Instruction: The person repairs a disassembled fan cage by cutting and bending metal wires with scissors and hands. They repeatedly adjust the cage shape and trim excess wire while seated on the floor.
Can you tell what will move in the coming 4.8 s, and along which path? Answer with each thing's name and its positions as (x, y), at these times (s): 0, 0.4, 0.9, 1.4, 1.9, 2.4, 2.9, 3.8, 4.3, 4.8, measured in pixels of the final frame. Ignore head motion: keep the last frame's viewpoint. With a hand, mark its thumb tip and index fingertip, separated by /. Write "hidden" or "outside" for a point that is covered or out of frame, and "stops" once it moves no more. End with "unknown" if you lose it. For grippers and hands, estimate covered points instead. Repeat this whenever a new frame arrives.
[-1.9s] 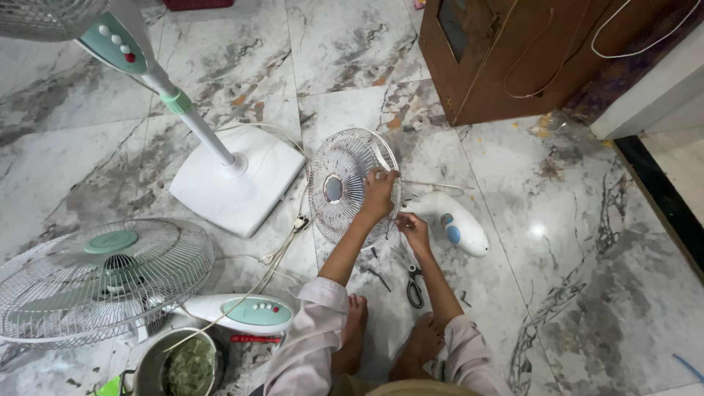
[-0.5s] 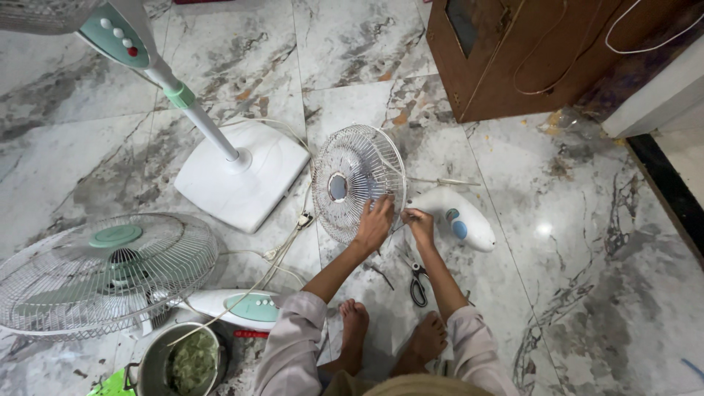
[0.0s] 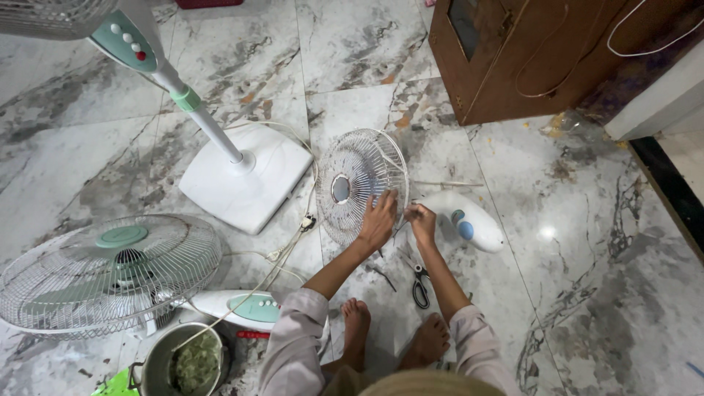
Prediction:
small white fan with wire cage and blue dial: (376, 192) (375, 202) (378, 201) (382, 207) (382, 205) (384, 206) (381, 205) (382, 202) stops
left hand: (388, 217)/(394, 199) (387, 203)/(388, 183) (387, 198)/(382, 181) (367, 207)/(350, 202) (357, 199)/(352, 194) (366, 197)/(360, 202) (365, 195)/(356, 200) (373, 196)/(354, 195) (372, 196)/(350, 193) (383, 205)/(378, 180)
right hand: (402, 207)/(403, 206) (404, 195)/(403, 196) (404, 184)/(406, 184) (406, 202)/(410, 195) (408, 203)/(411, 197) (411, 199)/(412, 196) (417, 196)/(412, 190) (410, 211)/(415, 192) (411, 205)/(414, 195) (405, 211)/(407, 209)

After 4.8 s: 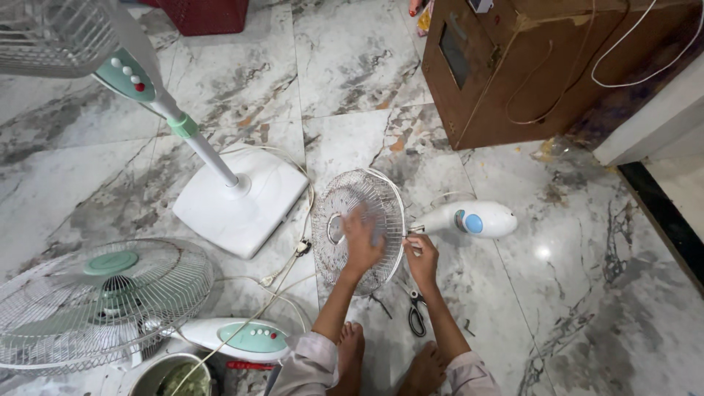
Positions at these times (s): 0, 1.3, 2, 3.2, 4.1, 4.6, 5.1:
left hand: (383, 236)/(377, 212) (406, 233)/(407, 232) stops
right hand: (404, 242)/(407, 239) (427, 237)/(428, 229) (413, 231)/(414, 230) (410, 253)/(412, 241) (408, 258)/(409, 241) stops

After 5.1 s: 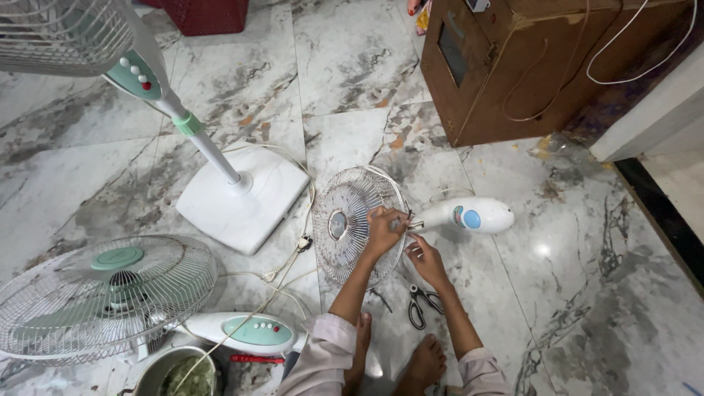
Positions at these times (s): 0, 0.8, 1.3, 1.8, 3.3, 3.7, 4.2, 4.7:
black-handled scissors: (416, 296) (415, 291) (417, 290) (415, 287) (480, 263) (450, 244) (451, 247) (434, 242)
right hand: (407, 251)/(409, 234) (432, 285)/(433, 273) (433, 283)/(433, 273) (420, 302)/(428, 272) (472, 277)/(474, 256) (450, 269)/(461, 240) (453, 273)/(459, 244) (437, 263)/(443, 237)

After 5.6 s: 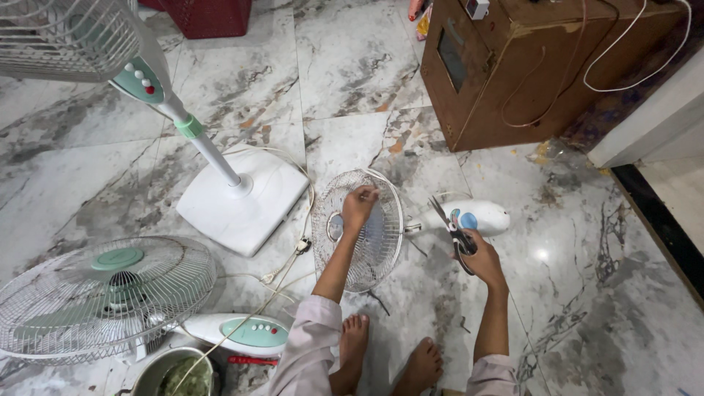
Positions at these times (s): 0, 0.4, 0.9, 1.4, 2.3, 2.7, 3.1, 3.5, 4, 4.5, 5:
black-handled scissors: (455, 233) (461, 231) (473, 231) (453, 234) (457, 240) (456, 241) (455, 240) (452, 254) (440, 252) (435, 248) (439, 246)
left hand: (378, 193)/(374, 191) (414, 245)/(420, 226) (408, 280)/(423, 264) (401, 232)/(406, 228) (399, 247)/(409, 236) (401, 235)/(408, 230) (407, 241)/(407, 236) (411, 228)/(410, 226) (416, 226)/(413, 224) (416, 224)/(414, 222) (415, 216)/(412, 217)
right hand: (450, 252)/(462, 232) (450, 246)/(466, 227) (462, 244)/(476, 227) (445, 252)/(457, 232) (451, 257)/(461, 237) (450, 260)/(461, 240) (451, 261)/(461, 242) (454, 277)/(457, 251) (447, 271)/(446, 248) (434, 267)/(438, 244) (440, 264)/(446, 244)

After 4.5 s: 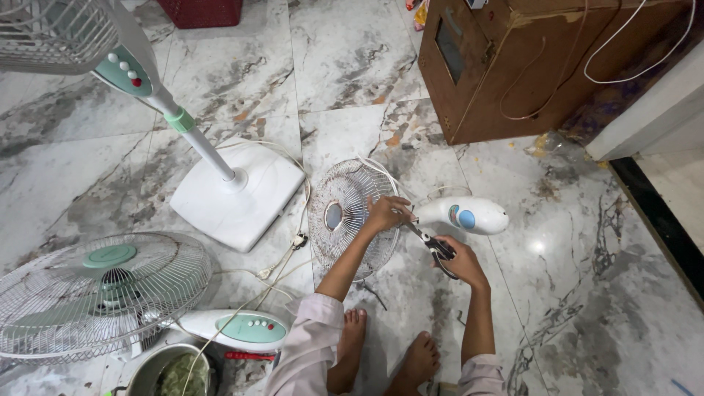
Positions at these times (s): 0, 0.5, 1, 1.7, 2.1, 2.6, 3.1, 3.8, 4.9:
small white fan with wire cage and blue dial: (372, 218) (373, 218) (374, 223) (372, 225) (372, 225) (373, 225) (374, 224) (375, 226) (374, 232)
black-handled scissors: (432, 243) (437, 241) (410, 239) (408, 241) (408, 241) (408, 241) (409, 242) (411, 243) (434, 224)
left hand: (413, 219)/(411, 217) (413, 211)/(410, 211) (362, 189)/(362, 187) (359, 185)/(355, 183) (358, 183)/(355, 180) (360, 182)/(358, 180) (353, 178)/(351, 176) (343, 185)/(334, 174) (393, 189)/(388, 191)
right hand: (431, 262)/(436, 239) (438, 260)/(444, 239) (397, 239)/(413, 223) (395, 241)/(410, 225) (394, 241)/(408, 226) (395, 241)/(409, 225) (396, 241)/(410, 224) (398, 239)/(411, 223) (427, 243)/(444, 224)

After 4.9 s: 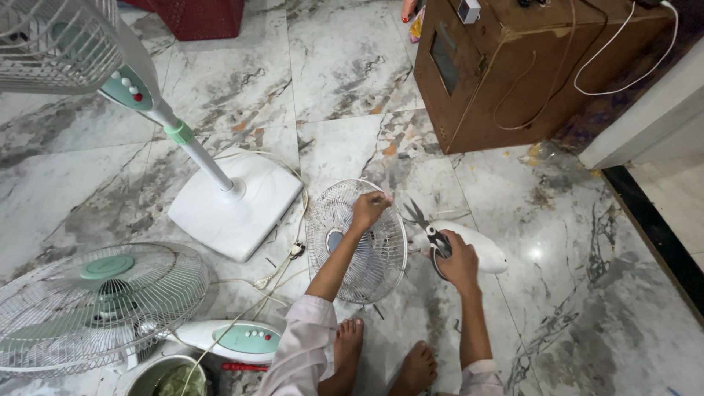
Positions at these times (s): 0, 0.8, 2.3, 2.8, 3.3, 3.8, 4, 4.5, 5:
small white fan with wire cage and blue dial: (373, 242) (375, 250) (370, 246) (387, 270) (381, 258) (369, 240) stops
black-handled scissors: (432, 234) (434, 247) (427, 231) (442, 224) (450, 224) (450, 226) (443, 227) (423, 233) (415, 222)
left hand: (392, 199)/(387, 202) (408, 216)/(406, 212) (401, 207)/(402, 205) (327, 175)/(323, 181) (431, 270)/(433, 255) (395, 225)/(399, 216) (396, 220)/(393, 214) (394, 193)/(391, 193) (398, 195)/(393, 193)
right hand: (426, 253)/(442, 235) (432, 263)/(441, 242) (425, 249)/(426, 224) (435, 244)/(449, 224) (438, 234)/(453, 222) (439, 237)/(453, 224) (433, 241)/(446, 227) (419, 252)/(429, 230) (409, 242)/(424, 218)

